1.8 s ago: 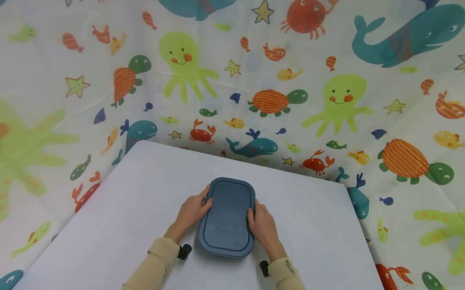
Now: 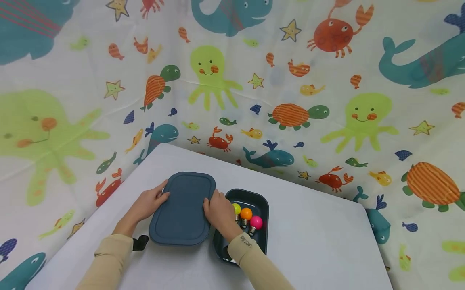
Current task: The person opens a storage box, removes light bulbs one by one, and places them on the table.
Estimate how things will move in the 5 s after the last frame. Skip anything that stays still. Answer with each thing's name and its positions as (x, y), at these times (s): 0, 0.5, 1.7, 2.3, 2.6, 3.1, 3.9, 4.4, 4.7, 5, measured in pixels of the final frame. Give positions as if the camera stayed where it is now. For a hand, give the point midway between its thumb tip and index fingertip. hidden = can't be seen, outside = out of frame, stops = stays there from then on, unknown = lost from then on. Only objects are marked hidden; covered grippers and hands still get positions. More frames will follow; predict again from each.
blue storage box lid: (183, 208) (171, 214) (165, 222) stops
left hand: (163, 188) (152, 195) (149, 203) (152, 200) (167, 193) (205, 199) (223, 209) stops
right hand: (206, 198) (193, 205) (189, 217) (191, 212) (195, 207) (227, 196) (266, 199) (265, 210) (265, 214) (260, 219)

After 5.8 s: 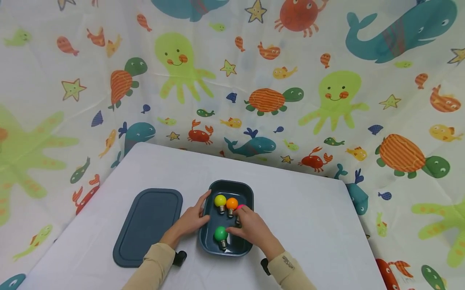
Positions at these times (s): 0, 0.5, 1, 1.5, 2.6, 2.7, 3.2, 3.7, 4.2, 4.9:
green light bulb: (221, 236) (221, 236) (221, 235) (225, 221) (267, 217) (265, 219) stops
right hand: (225, 225) (220, 240) (217, 242) (222, 228) (264, 224) (263, 226) (261, 228) (262, 222) (240, 195) (217, 202)

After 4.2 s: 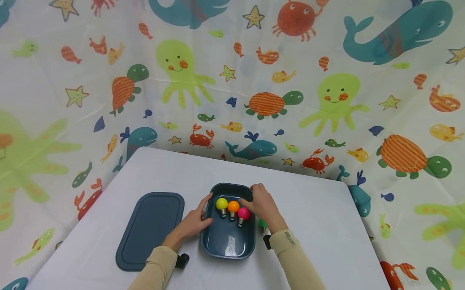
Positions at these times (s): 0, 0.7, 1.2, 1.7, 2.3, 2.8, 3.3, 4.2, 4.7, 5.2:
yellow light bulb: (222, 206) (221, 205) (220, 206) (220, 205) (221, 205) (226, 198) (249, 190) (285, 206) (280, 226) (279, 227)
right hand: (241, 197) (218, 205) (216, 208) (217, 209) (219, 208) (224, 203) (246, 192) (282, 210) (280, 230) (279, 231)

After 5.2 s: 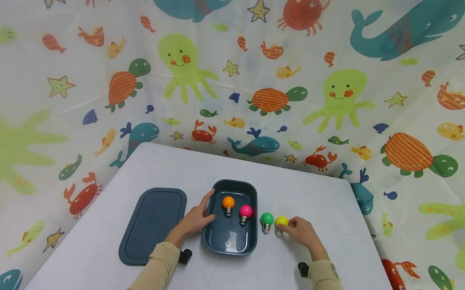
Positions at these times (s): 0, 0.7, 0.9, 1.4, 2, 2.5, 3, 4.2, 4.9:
orange light bulb: (228, 205) (228, 205) (228, 205) (228, 205) (231, 205) (228, 203) (229, 203) (248, 187) (289, 195)
right hand: (281, 228) (255, 193) (246, 192) (230, 199) (228, 205) (227, 207) (229, 209) (245, 192) (287, 201)

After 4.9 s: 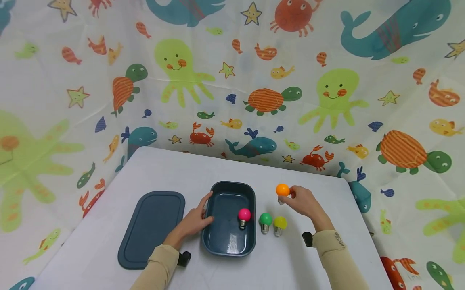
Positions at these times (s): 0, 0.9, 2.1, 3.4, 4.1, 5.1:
orange light bulb: (282, 192) (287, 222) stops
right hand: (282, 199) (289, 227) (266, 189) (232, 196) (233, 215) (236, 218)

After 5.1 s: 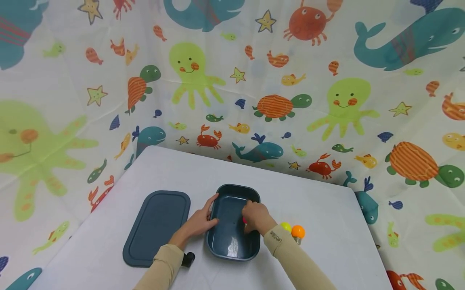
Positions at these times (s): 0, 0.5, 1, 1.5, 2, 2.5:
pink light bulb: (245, 221) (244, 220) (243, 218) (244, 204) (275, 191) hidden
right hand: (244, 226) (243, 225) (242, 223) (238, 209) (269, 195) unknown

